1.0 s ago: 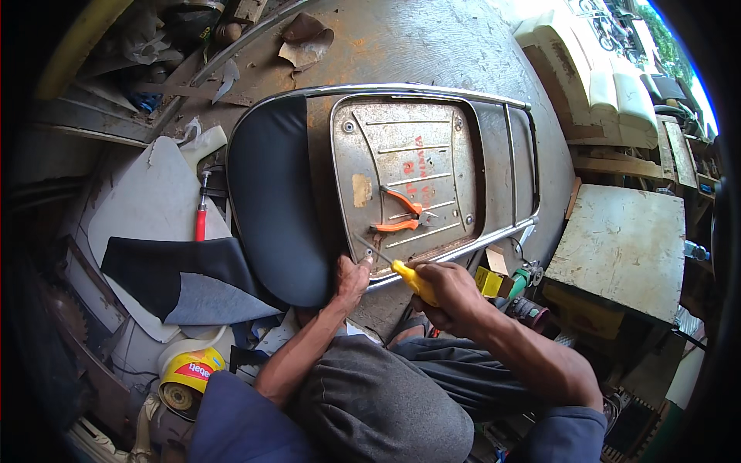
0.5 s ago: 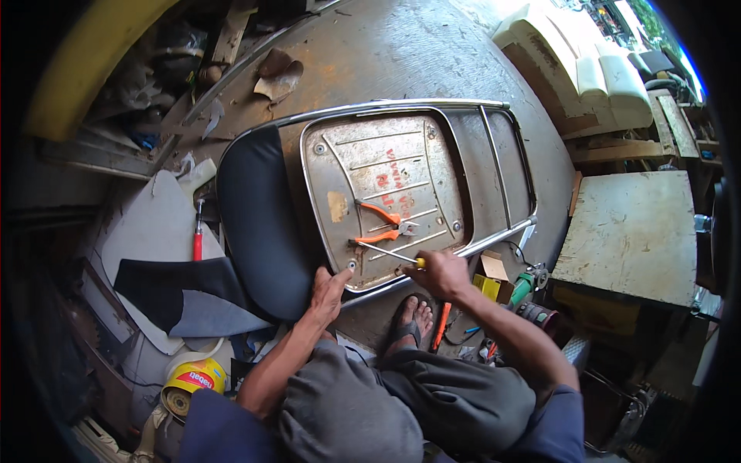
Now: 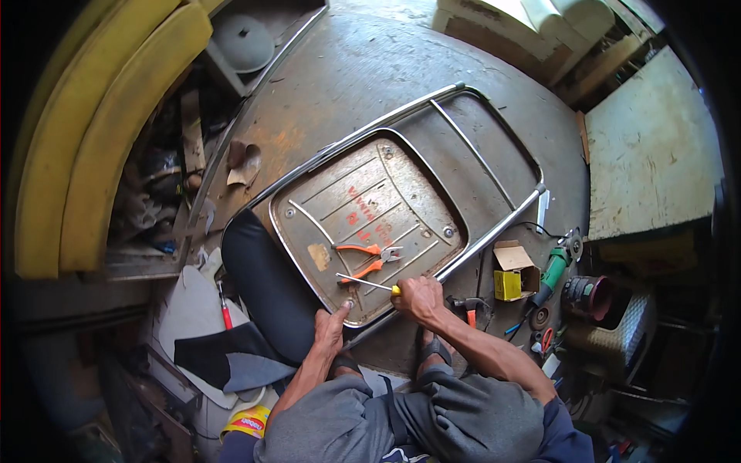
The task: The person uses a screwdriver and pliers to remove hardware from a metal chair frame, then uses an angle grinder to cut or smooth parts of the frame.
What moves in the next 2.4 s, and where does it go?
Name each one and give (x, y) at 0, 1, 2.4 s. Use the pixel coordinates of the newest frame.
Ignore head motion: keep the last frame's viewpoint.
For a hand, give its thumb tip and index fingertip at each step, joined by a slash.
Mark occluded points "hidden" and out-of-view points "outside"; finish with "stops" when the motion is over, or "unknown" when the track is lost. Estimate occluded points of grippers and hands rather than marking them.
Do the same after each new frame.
yellow-handled screwdriver: (391, 289) (513, 357) hidden
orange-handled pliers: (372, 258) (416, 284) hidden
left hand: (348, 304)/(344, 301) (405, 278)/(394, 278) (272, 331)/(282, 328)
right hand: (397, 294)/(405, 289) (428, 306)/(435, 280) (492, 206)/(499, 199)

